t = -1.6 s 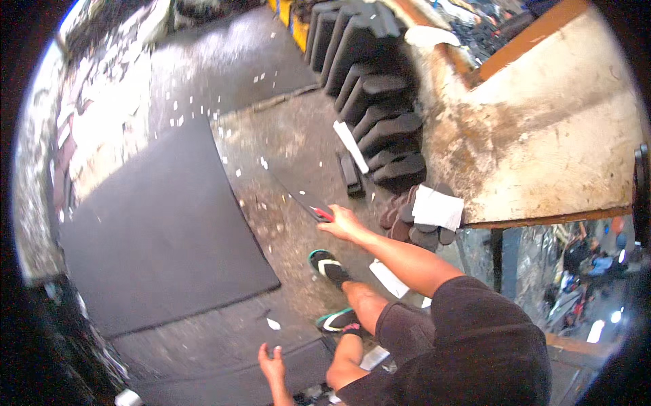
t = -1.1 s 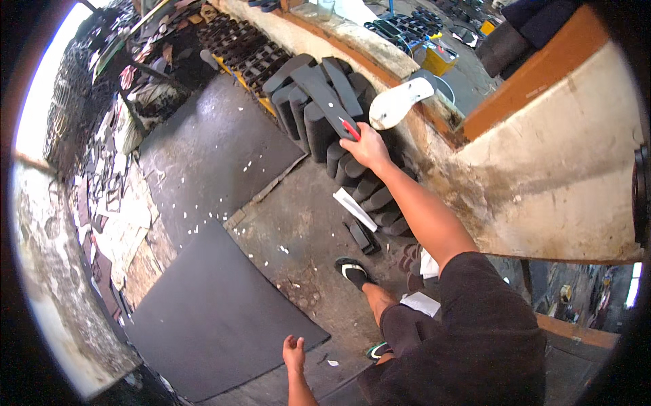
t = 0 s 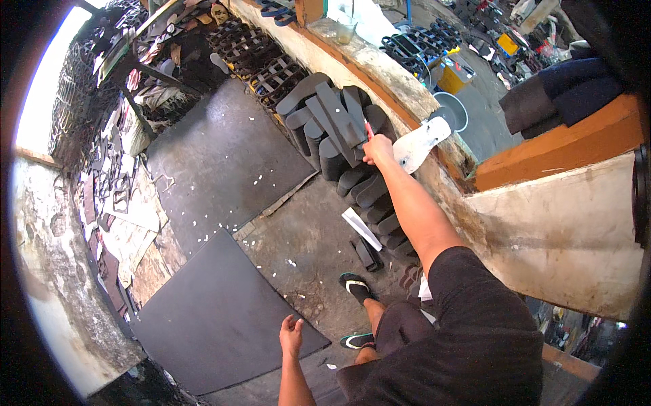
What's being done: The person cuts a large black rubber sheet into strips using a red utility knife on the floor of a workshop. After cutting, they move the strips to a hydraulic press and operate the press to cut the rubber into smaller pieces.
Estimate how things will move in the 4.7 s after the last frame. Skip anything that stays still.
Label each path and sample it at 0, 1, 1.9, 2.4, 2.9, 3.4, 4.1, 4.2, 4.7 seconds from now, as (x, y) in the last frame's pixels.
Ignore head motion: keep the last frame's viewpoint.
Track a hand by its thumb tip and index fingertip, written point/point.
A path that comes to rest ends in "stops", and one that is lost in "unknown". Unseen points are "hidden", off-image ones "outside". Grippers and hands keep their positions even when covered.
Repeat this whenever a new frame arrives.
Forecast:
red utility knife: (369, 131) (390, 135) outside outside (177, 397) (183, 370) (226, 374) (226, 375) (238, 373)
narrow black template strip: (340, 114) (326, 118) outside outside outside (196, 389) (235, 381) (235, 384) (241, 384)
large black rubber sheet: (219, 315) (219, 315) (219, 315) (219, 315) (219, 315) (219, 315) (239, 302) (236, 308) (242, 318)
left hand: (301, 321)/(291, 315) (296, 328)/(289, 322) outside outside outside (217, 400)/(220, 398) (258, 357)/(263, 355) (257, 363)/(262, 362) (270, 366)/(273, 368)
right hand: (366, 145)/(366, 151) (370, 140)/(371, 137) outside outside (181, 402)/(182, 399) (186, 374)/(188, 371) (227, 375)/(228, 373) (228, 376)/(228, 374) (239, 375)/(240, 373)

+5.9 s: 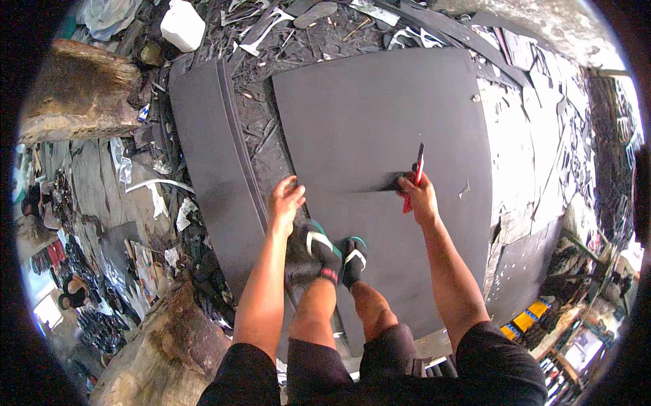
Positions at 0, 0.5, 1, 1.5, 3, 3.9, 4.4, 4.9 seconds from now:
red utility knife: (416, 177) (370, 78) (344, 71) (340, 70) (340, 72) (366, 174) (382, 232) (388, 277)
narrow black template strip: (351, 183) (322, 92) (307, 84) (303, 81) (308, 81) (331, 181) (350, 234) (359, 283)
left hand: (301, 186)/(300, 179) (282, 100)/(278, 100) (275, 91)/(269, 91) (272, 91)/(266, 90) (281, 87)/(272, 84) (307, 191)/(299, 184) (326, 241)/(319, 233) (339, 292)/(332, 286)
right hand: (402, 180)/(403, 175) (359, 83)/(363, 85) (337, 76)/(343, 78) (333, 73)/(340, 77) (342, 83)/(346, 80) (368, 190)/(372, 184) (381, 246)/(387, 240) (387, 289)/(391, 283)

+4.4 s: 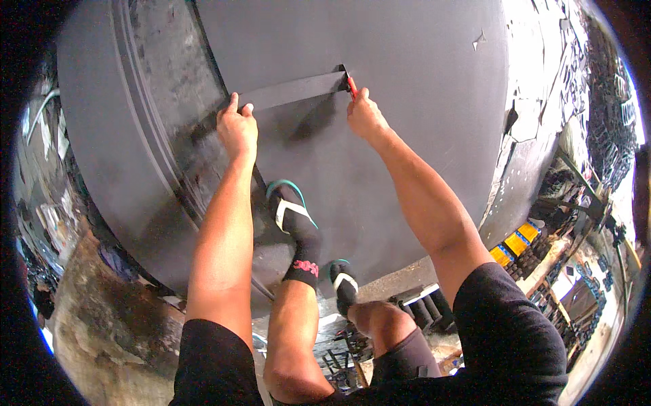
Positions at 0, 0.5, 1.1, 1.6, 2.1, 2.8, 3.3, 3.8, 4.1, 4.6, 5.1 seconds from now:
red utility knife: (351, 85) (364, 171) (373, 233) (381, 294) (386, 245) (385, 244) (398, 293) (439, 244) (429, 222) (392, 226) (391, 234)
narrow black template strip: (293, 91) (321, 191) (341, 249) (345, 265) (331, 292) (297, 289) (358, 301) (410, 248) (402, 237) (365, 247) (362, 252)
large black rubber sheet: (366, 101) (366, 101) (366, 101) (366, 101) (419, 344) (440, 355) stops
long wide black rubber strip: hidden hidden hidden hidden (322, 255) (271, 218) (331, 227) (408, 190) (394, 174) (359, 188) (350, 195)
left hand: (250, 107)/(237, 96) (286, 201)/(272, 192) (309, 252)/(300, 245) (319, 273)/(311, 268) (307, 297)/(293, 291) (262, 296)/(252, 284) (307, 266)/(313, 256) (383, 243)/(366, 231) (380, 243)/(358, 238) (335, 251)/(321, 246) (331, 250)/(318, 247)
right hand: (352, 111)/(361, 101) (365, 190)/(370, 181) (371, 244)/(378, 240) (381, 302)/(386, 296) (377, 252)/(386, 249) (374, 249)/(381, 245) (391, 301)/(396, 286) (431, 250)/(436, 244) (420, 228)/(424, 222) (384, 233)/(388, 227) (385, 240)/(390, 234)

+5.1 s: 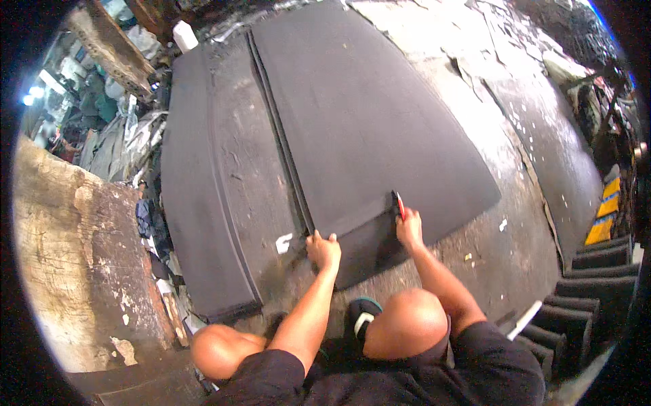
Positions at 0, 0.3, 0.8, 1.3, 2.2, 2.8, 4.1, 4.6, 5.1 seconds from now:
red utility knife: (401, 206) (406, 196) (409, 227) (424, 221) (398, 217) (399, 214) (398, 232) (325, 102) (312, 80)
narrow black template strip: (358, 216) (389, 212) (392, 235) (488, 245) stops
long wide black rubber strip: (320, 147) (322, 152) (321, 161) (322, 154) (310, 153) (326, 182) (302, 132) (289, 115) (282, 88)
left hand: (330, 237)/(314, 232) (364, 247)/(350, 229) (409, 270)/(415, 260) (335, 253)/(318, 250) (323, 257)/(315, 255) (321, 255)/(314, 254) (313, 248)/(312, 251) (276, 127)/(267, 133) (273, 107)/(263, 116)
right hand: (398, 217)/(402, 210) (408, 204)/(411, 193) (408, 238)/(417, 233) (420, 230)/(422, 227) (391, 224)/(397, 222) (392, 225)/(400, 222) (392, 243)/(401, 238) (332, 109)/(335, 107) (317, 85)/(321, 81)

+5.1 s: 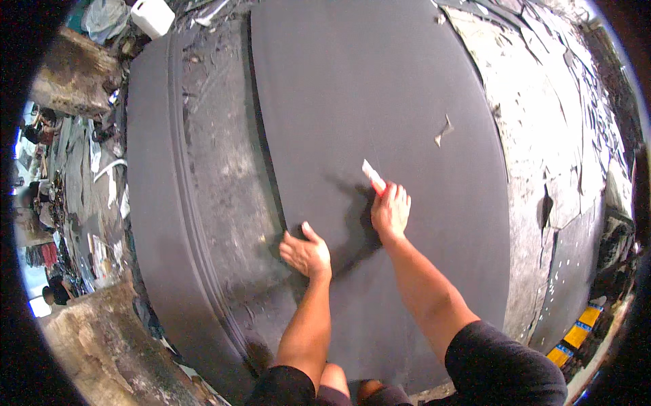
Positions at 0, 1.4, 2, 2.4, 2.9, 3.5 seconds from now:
red utility knife: (374, 178) outside (347, 67) (378, 174) (380, 161) (406, 317)
long wide black rubber strip: (320, 178) (316, 191) stops
right hand: (382, 194)/(389, 185) (322, 5)/(328, 6) (353, 85)/(356, 79) (385, 200)/(391, 188) (383, 184)/(387, 175) (405, 334)/(410, 326)

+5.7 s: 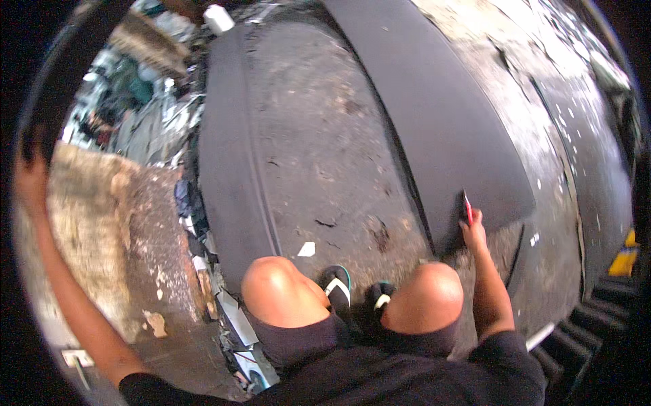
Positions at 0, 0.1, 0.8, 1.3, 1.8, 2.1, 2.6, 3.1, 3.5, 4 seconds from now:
red utility knife: (468, 209) (474, 210) (434, 181) (250, 130) (245, 151) (387, 157) (537, 198) (556, 94) (489, 233) (442, 181)
large black rubber sheet: (448, 117) (446, 104) (418, 84) (418, 84) (418, 84) (418, 84) (454, 123) (425, 78) (447, 133) (447, 133)
long wide black rubber strip: (66, 66) (96, 102) (205, 154) (157, 172) (198, 156) (228, 155) stops
black sole-shaped rubber piece: hidden hidden hidden hidden hidden hidden hidden (424, 177) (339, 134) (382, 177)
left hand: (51, 170)/(39, 152) (81, 192)/(68, 163) (218, 240)/(227, 220) (170, 294)/(171, 283) (254, 298)/(249, 280) (269, 297)/(263, 275) (395, 184)/(386, 166) (420, 183)/(406, 178) (325, 163)/(328, 156) (342, 180)/(355, 169)
right hand: (462, 222)/(473, 210) (466, 223)/(476, 212) (424, 195)/(428, 194) (235, 132)/(238, 133) (247, 158)/(254, 154) (388, 172)/(395, 172) (522, 193)/(524, 197) (540, 89)/(541, 97) (486, 234)/(488, 229) (428, 183)/(420, 197)

